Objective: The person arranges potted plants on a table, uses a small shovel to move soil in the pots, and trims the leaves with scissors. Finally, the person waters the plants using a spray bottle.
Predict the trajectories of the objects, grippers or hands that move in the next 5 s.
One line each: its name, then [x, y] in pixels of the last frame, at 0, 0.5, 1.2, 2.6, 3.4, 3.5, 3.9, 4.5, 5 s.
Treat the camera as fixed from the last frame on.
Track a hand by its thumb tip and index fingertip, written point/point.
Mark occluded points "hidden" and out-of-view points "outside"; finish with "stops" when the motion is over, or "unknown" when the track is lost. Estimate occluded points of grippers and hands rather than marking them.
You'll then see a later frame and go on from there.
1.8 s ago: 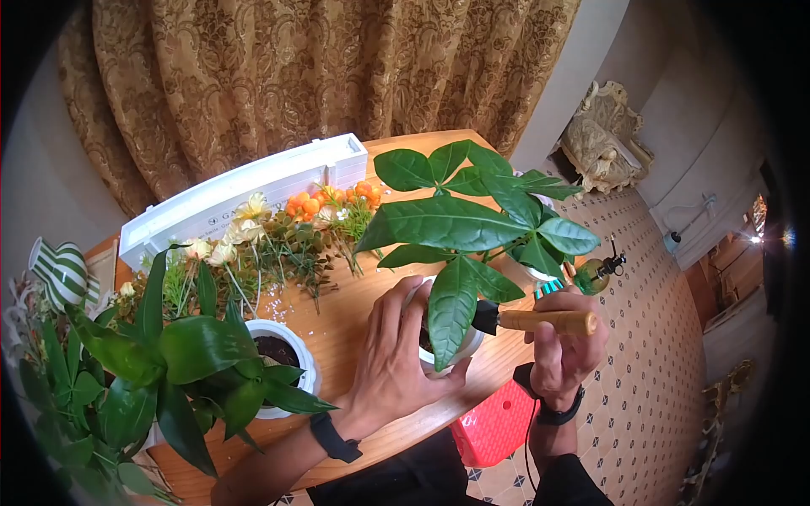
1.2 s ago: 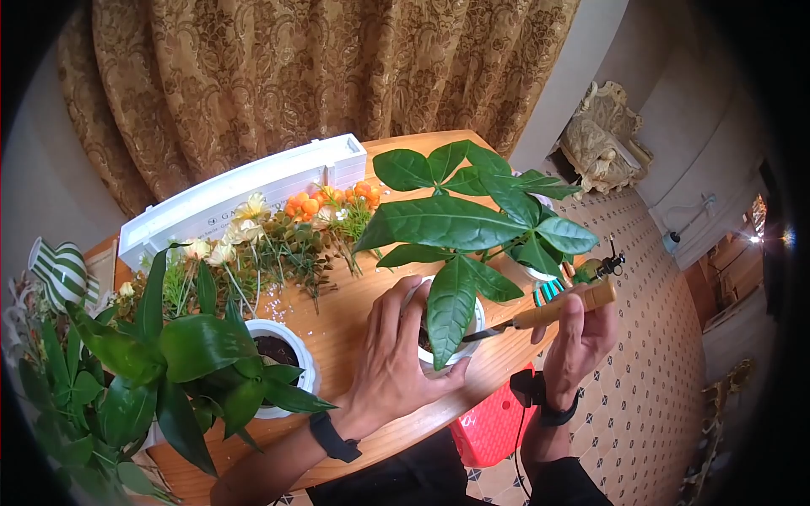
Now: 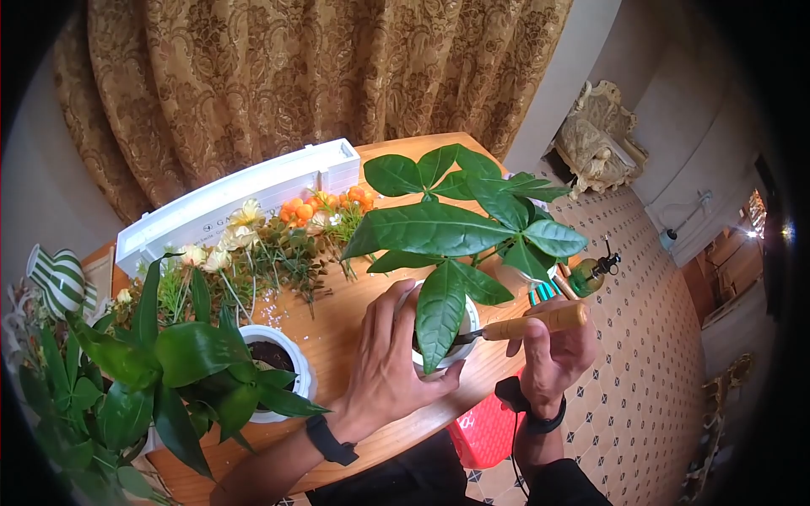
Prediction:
small wooden-handled shovel: [516, 329] [510, 328] [514, 322] [504, 328] [505, 333] [498, 335] [504, 333] stops
right hand: [522, 324]/[536, 312] [515, 323]/[532, 316] [516, 317]/[534, 311] [498, 326]/[519, 316] [496, 331]/[516, 319] [490, 334]/[511, 322] [497, 330]/[517, 322] stops

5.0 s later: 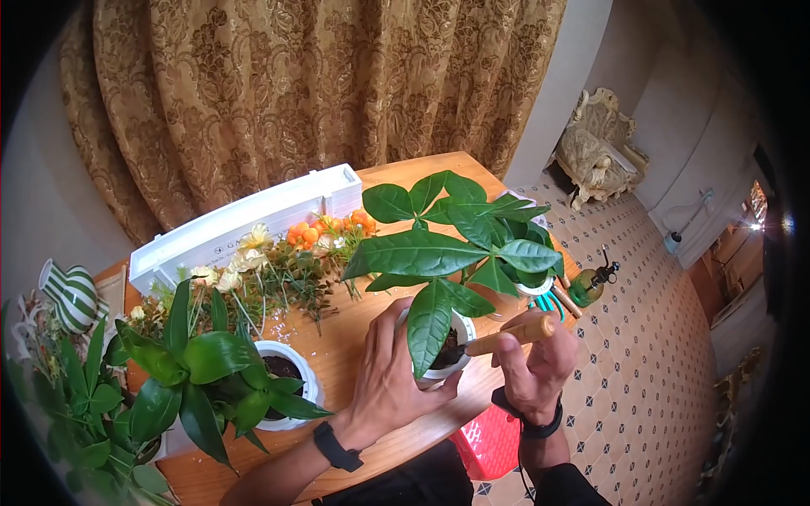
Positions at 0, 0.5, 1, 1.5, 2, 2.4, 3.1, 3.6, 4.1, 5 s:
right hand: [489, 340]/[507, 331] [498, 336]/[515, 329] [494, 336]/[512, 327] [505, 331]/[518, 321] [499, 330]/[515, 324] [499, 332]/[515, 326] [490, 337]/[508, 325] [488, 334]/[505, 324] [488, 339]/[504, 331] [490, 332]/[505, 320]

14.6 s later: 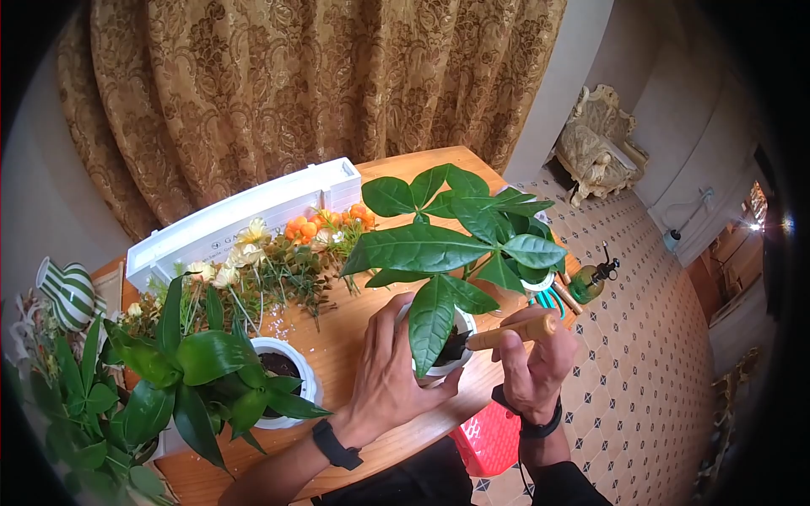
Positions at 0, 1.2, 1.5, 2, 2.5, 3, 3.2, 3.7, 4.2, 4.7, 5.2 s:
right hand: [497, 335]/[508, 329] [510, 325]/[518, 317] [510, 324]/[518, 318] [511, 327]/[520, 321] [501, 327]/[510, 320] [496, 328]/[508, 322] [497, 328]/[509, 323] [494, 330]/[507, 323] [509, 327]/[518, 319] [510, 324]/[521, 317] [502, 328]/[514, 320]

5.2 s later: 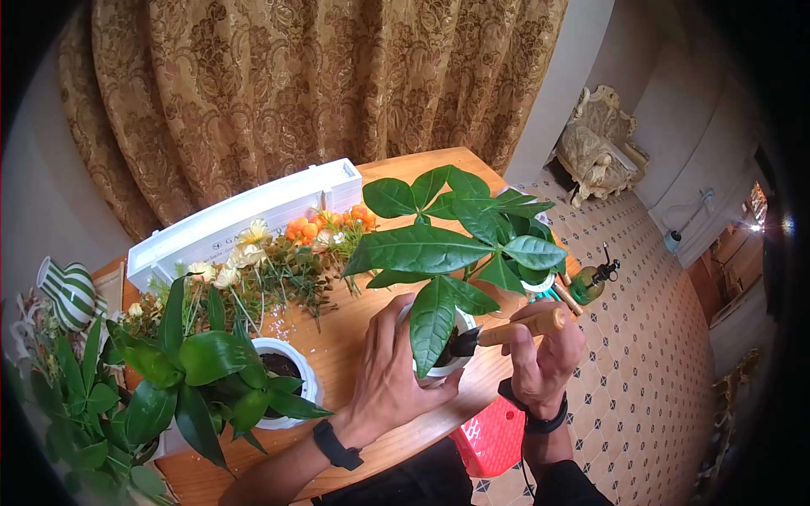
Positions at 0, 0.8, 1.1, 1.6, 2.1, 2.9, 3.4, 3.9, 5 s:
small wooden-handled shovel: [504, 333] [502, 330] [500, 330] [504, 326] [507, 328] [509, 337] [502, 340] hidden [530, 328]

